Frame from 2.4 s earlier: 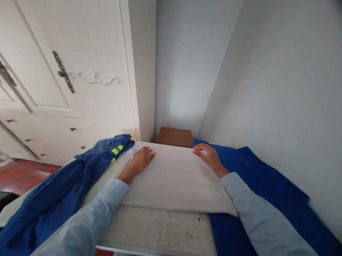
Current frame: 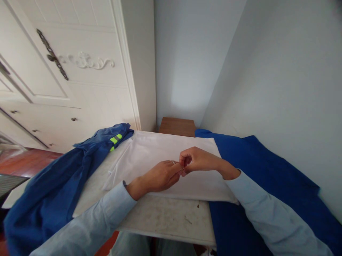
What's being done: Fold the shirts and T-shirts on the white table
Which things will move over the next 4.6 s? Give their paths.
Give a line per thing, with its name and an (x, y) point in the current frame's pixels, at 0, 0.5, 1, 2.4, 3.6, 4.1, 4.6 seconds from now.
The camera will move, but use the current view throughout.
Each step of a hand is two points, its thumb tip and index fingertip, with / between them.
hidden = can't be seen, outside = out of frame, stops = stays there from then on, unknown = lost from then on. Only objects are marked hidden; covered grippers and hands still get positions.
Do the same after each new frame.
left hand: (179, 174)/(181, 177) (177, 171)/(177, 174) (179, 172)/(176, 172) (177, 169)/(177, 172) (176, 171)/(181, 175) (176, 166)/(180, 164) (166, 155)/(167, 151)
right hand: (182, 175)/(181, 169) (180, 174)/(181, 167) (182, 176)/(182, 167) (181, 174)/(182, 165) (184, 177)/(181, 166) (188, 172)/(185, 167) (207, 142)/(208, 140)

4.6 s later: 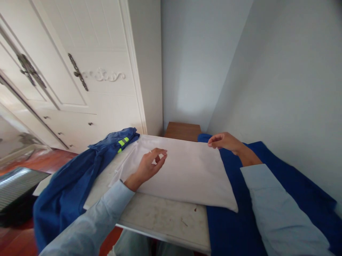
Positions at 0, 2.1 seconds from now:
left hand: (165, 157)/(167, 153) (128, 162)/(125, 164)

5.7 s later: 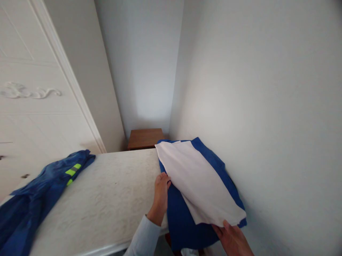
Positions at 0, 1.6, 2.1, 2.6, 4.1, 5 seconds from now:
folded white T-shirt: (197, 181) (194, 186) (194, 180) (195, 180) (189, 167) (189, 167)
blue work shirt with reflective stripe: (35, 199) (35, 199) (35, 199) (35, 199) (35, 199) (30, 255)
left hand: (170, 176)/(168, 176) (178, 183)/(176, 172) (179, 181)/(179, 173) (180, 181)/(180, 174) (113, 189)/(114, 182) (32, 156)/(37, 146)
right hand: (226, 219)/(217, 205) (209, 161)/(212, 157) (185, 144)/(185, 148) (191, 145)/(193, 144) unknown

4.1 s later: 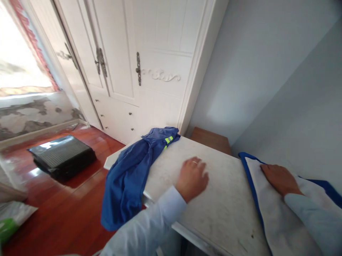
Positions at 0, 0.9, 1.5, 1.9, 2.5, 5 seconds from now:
blue work shirt with reflective stripe: (134, 167) (152, 213) (195, 188) (186, 221) (194, 213) (189, 206)
left hand: (206, 174)/(205, 167) (195, 114)/(196, 107) (139, 110)/(133, 98) unknown

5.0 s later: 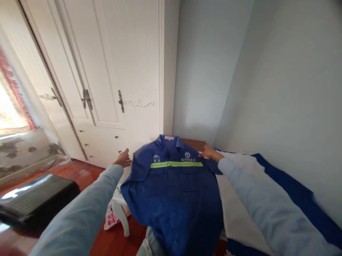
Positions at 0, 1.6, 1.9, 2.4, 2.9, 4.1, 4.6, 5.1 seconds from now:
blue work shirt with reflective stripe: (174, 196) (173, 194) (174, 192) (170, 188) (168, 188) (165, 189) stops
right hand: (199, 153)/(199, 148) (182, 158)/(181, 154) (184, 159)/(183, 155) (185, 155)/(186, 152) (202, 161)/(206, 159) (228, 161)/(230, 160) (224, 171)/(223, 165) (223, 174)/(226, 171)

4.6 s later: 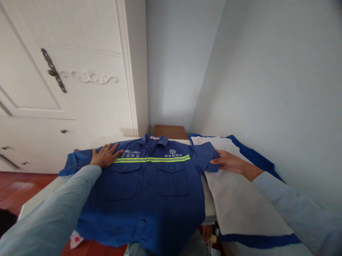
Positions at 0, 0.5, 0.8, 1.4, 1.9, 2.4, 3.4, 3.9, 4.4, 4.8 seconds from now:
blue work shirt with reflective stripe: (145, 192) (145, 191) (144, 191) (145, 193) (144, 195) (142, 199) (142, 198) stops
left hand: (122, 151)/(120, 145) (121, 151)/(120, 146) (120, 151)/(118, 144) (126, 169)/(127, 160) (123, 179)/(125, 165) (124, 178)/(125, 165) (127, 167)/(123, 161) (124, 168)/(123, 159) (143, 152)/(139, 144) (149, 155)/(148, 149)
right hand: (211, 161)/(208, 154) (210, 165)/(210, 160) (216, 164)/(216, 159) outside (189, 249)/(187, 227) outside/(179, 246) outside/(201, 247) unknown

